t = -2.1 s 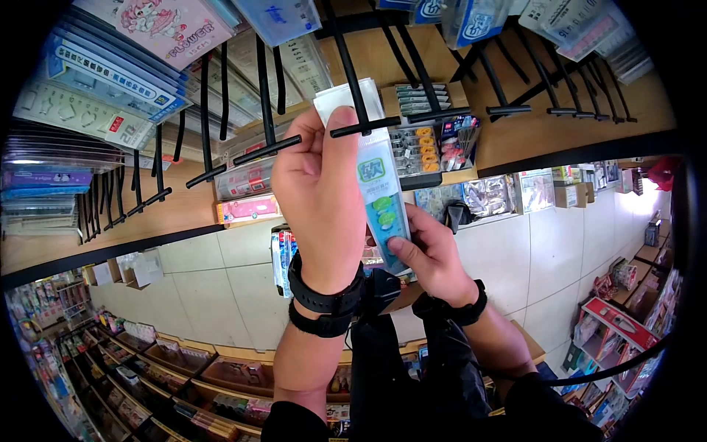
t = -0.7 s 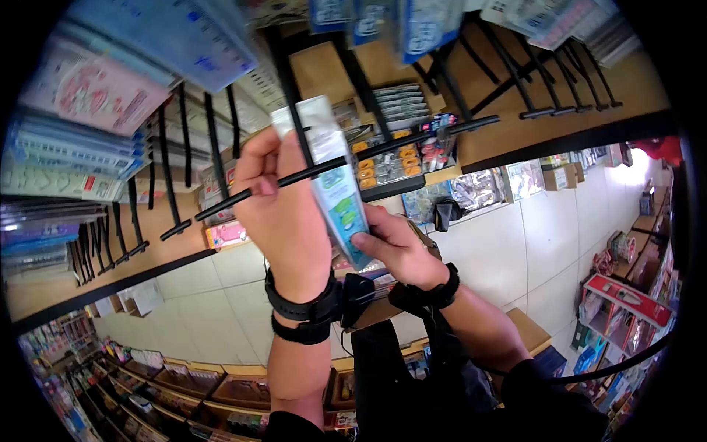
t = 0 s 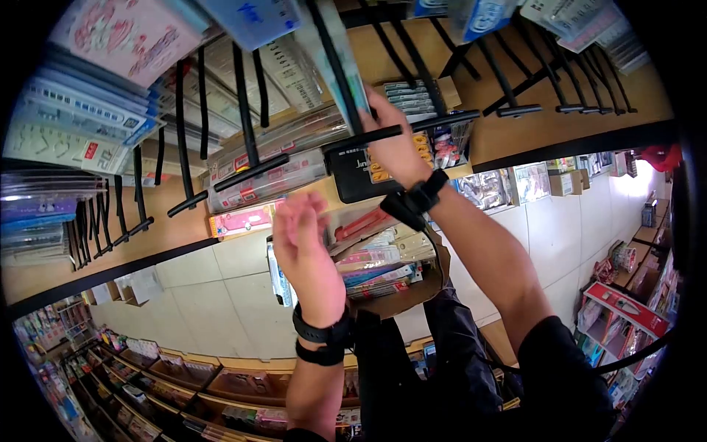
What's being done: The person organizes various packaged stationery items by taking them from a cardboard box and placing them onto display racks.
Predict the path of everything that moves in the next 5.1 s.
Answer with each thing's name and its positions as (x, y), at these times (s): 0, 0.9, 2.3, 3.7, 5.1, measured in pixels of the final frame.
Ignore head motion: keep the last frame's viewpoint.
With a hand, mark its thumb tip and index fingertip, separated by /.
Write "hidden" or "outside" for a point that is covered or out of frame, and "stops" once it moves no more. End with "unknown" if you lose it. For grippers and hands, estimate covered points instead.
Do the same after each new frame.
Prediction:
bunch of turquoise packaged rulers: (341, 66) (332, 52) hidden hidden (236, 4)
bunch of blue, purple and pink ruler packs: hidden hidden hidden (367, 276) (388, 270)
left hand: (307, 206)/(306, 191) (287, 78)/(325, 58) (302, 27)/(325, 4) (359, 327)/(362, 322) (390, 284)/(382, 278)
right hand: (353, 107)/(351, 86) (416, 242)/(400, 230) (346, 146)/(312, 106) (389, 251)/(389, 246) (432, 271)/(431, 266)

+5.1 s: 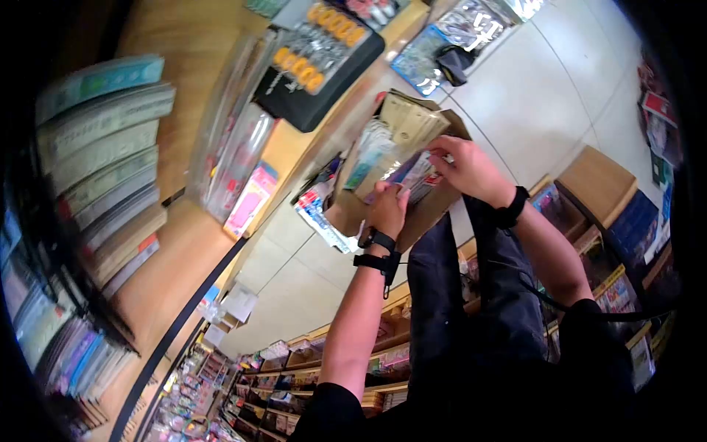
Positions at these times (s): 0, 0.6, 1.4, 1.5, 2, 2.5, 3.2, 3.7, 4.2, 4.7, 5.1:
bunch of blue, purple and pink ruler packs: (404, 173) (406, 171) (413, 170) (413, 170) (413, 176) (418, 175) stops
left hand: (413, 189)/(404, 184) (422, 199)/(421, 190) (426, 203)/(425, 194) (426, 203)/(425, 194) (425, 202)/(427, 192) (425, 205)/(427, 198) (421, 194)/(420, 186) (405, 181)/(403, 169) (379, 170)/(368, 153) (383, 181)/(377, 170) (383, 177)/(378, 169)
right hand: (443, 155)/(441, 147) (451, 135)/(450, 128) (458, 166)/(447, 152) (459, 164)/(446, 150) (459, 190)/(459, 185) (459, 221)/(456, 213) (451, 194)/(449, 187) (452, 184)/(448, 174) stops

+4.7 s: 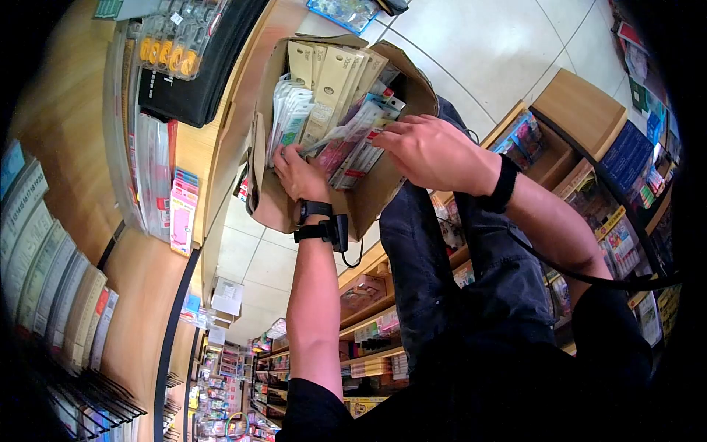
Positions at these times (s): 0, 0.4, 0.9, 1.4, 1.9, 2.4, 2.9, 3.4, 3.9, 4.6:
small stack of turquoise packaged rulers: (293, 118) (292, 118) (293, 113) (293, 113) (262, 228) hidden hidden hidden hidden hidden
turquoise packaged ruler: hidden hidden hidden hidden (290, 192) (216, 400) (142, 420) (60, 391) hidden hidden
left hand: (310, 157)/(298, 145) (309, 151)/(299, 144) (300, 146)/(291, 139) (304, 148)/(298, 140) (300, 194)/(271, 176) (120, 405)/(119, 390) unknown
right hand: (400, 150)/(386, 136) (401, 149)/(389, 136) (403, 147)/(390, 134) (405, 151)/(395, 137) (370, 223)/(348, 171) (330, 374)/(317, 362) (234, 384)/(225, 366) (108, 401)/(90, 368) (65, 381)/(45, 347) (83, 386)/(52, 341)

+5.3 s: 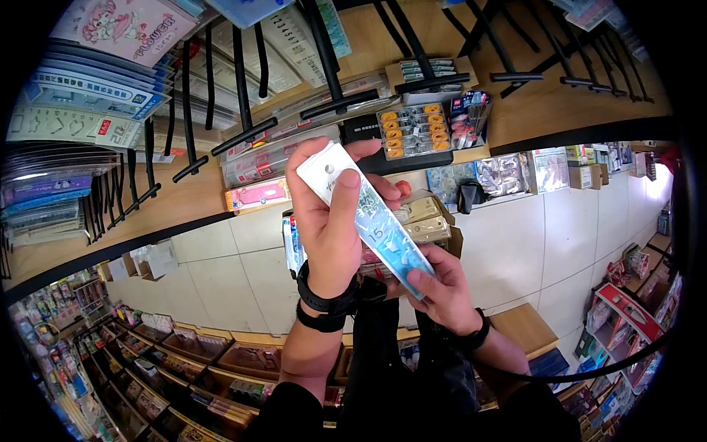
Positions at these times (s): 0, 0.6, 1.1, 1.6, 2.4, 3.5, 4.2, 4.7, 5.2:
small stack of turquoise packaged rulers: (371, 219) (363, 220) (374, 226) (391, 220) (393, 214) (363, 215) (368, 215) (364, 185) (369, 166)
turquoise packaged ruler: (369, 220) (363, 220) (374, 226) (387, 222) (373, 229) (363, 215) (366, 216) (362, 186) (366, 167)
left hand: (346, 166)/(327, 132) (315, 163)/(314, 132) (344, 180)/(315, 116) (304, 183)/(339, 118) (337, 196)/(339, 206) (270, 179)/(318, 127) (278, 172)/(327, 139) (321, 132)/(336, 124) (326, 105)/(341, 100)
right hand: (411, 273)/(399, 259) (418, 302)/(408, 244) (426, 305)/(413, 254) (427, 285)/(412, 266) (422, 276)/(404, 260) (414, 281)/(397, 252) (414, 283)/(400, 268) (400, 250)/(387, 233) (398, 245)/(388, 221)

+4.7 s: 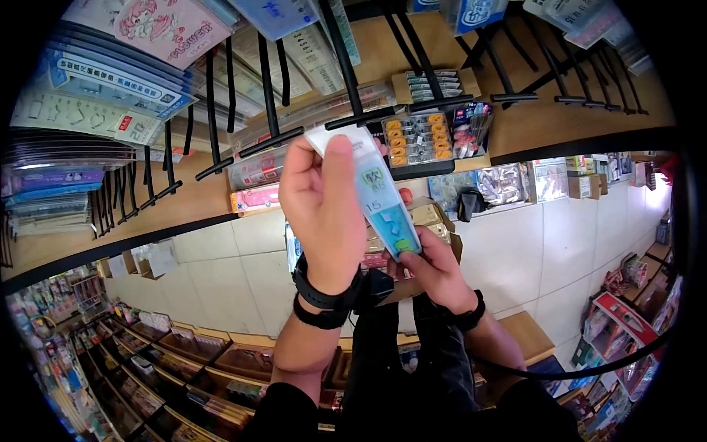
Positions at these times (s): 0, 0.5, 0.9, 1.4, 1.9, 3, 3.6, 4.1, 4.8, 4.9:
small stack of turquoise packaged rulers: (373, 190) (390, 170) (403, 152) (406, 148) (407, 149) (416, 178) (409, 190) (407, 191) (402, 153) (402, 152)
turquoise packaged ruler: (371, 191) (376, 174) (375, 160) (377, 158) (378, 159) (379, 189) (352, 207) (354, 204) (346, 185) (346, 185)
left hand: (340, 141)/(352, 134) (346, 117)/(357, 112) (342, 97)/(342, 91) (355, 95)/(335, 90) (353, 95)/(324, 84) (354, 129)/(345, 117) (326, 155)/(336, 134) (358, 165)/(362, 137) (344, 122)/(338, 109) (347, 123)/(342, 106)
right hand: (404, 253)/(392, 236) (402, 248)/(392, 225) (405, 239)/(396, 220) (403, 239)/(391, 223) (404, 237)/(392, 222) (417, 245)/(411, 224) (415, 253)/(404, 234) (416, 250)/(404, 233) (405, 233)/(399, 201) (405, 232)/(398, 199)

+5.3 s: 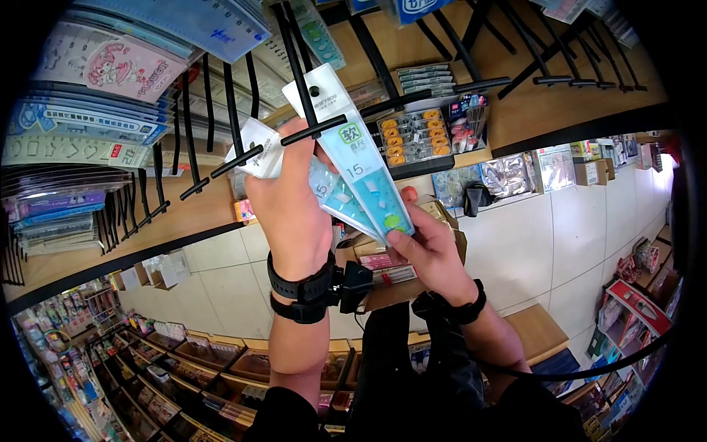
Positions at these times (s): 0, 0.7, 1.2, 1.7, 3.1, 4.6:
small stack of turquoise packaged rulers: (353, 155) (345, 114) (341, 66) (332, 62) (317, 40) (317, 40)
turquoise packaged ruler: (323, 188) (298, 195) (327, 310) (299, 335) (353, 231) (352, 159)
left hand: (306, 131)/(310, 116) (252, 152)/(268, 145) (296, 275)/(314, 269) (278, 308)/(293, 300) (299, 194)/(308, 188) (291, 106)/(296, 97)
right hand: (391, 234)/(384, 197) (381, 168)/(373, 166) (365, 97)/(360, 93) (353, 62)/(354, 62) (388, 271)/(384, 263) (394, 217)/(387, 207)

